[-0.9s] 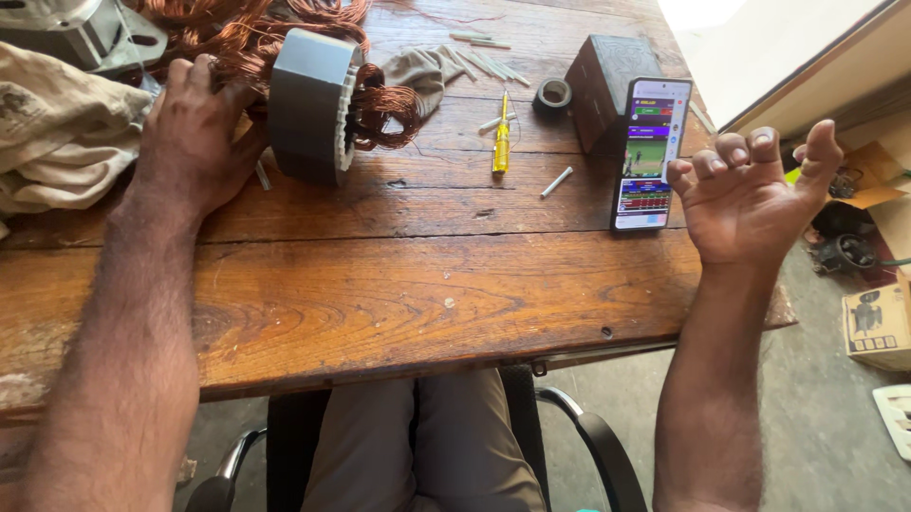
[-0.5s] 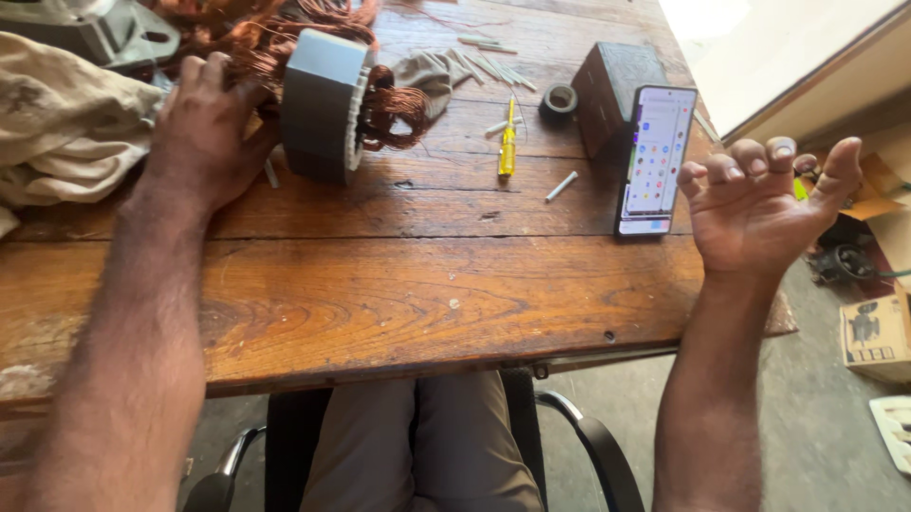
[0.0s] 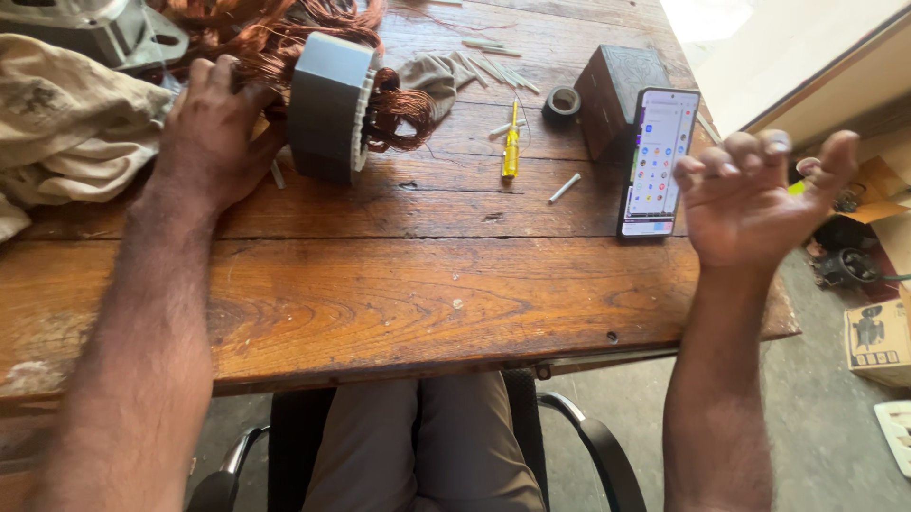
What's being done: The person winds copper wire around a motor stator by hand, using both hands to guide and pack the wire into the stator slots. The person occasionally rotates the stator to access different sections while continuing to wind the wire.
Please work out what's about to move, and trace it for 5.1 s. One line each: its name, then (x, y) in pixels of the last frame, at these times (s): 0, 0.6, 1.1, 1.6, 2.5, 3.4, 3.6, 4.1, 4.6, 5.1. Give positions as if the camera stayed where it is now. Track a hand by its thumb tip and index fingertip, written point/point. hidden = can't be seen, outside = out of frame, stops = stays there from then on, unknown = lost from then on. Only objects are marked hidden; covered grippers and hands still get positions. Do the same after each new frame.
motor stator with copper windings: (332, 108) (332, 108) (337, 109) (331, 112) (325, 109) (326, 117) stops
left hand: (283, 140)/(268, 96) (285, 139)/(269, 94) (291, 134)/(285, 104) (292, 123)/(275, 75) (290, 126)/(284, 94) (299, 101)/(284, 93) (300, 99)/(290, 96) (298, 107)/(277, 93) (297, 104)/(271, 99) (305, 115)/(282, 87)
right hand: (850, 160)/(773, 179) (846, 161)/(770, 179) (541, 174)/(546, 159) (409, 174)/(396, 146) (373, 154)/(381, 118) (388, 139)/(401, 136) (383, 138)/(402, 133) (384, 142)/(403, 126) (442, 118)/(457, 118) (392, 164)/(386, 123)

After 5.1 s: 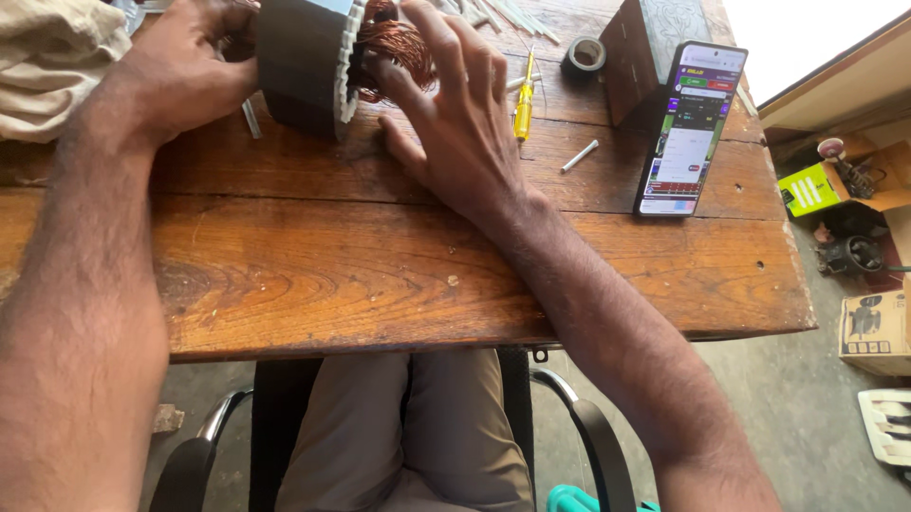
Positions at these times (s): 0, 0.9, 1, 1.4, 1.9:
right hand: (390, 119)/(384, 72) (359, 87)/(384, 66) (356, 87)/(385, 65) (366, 97)/(383, 61) (379, 91)/(369, 53)

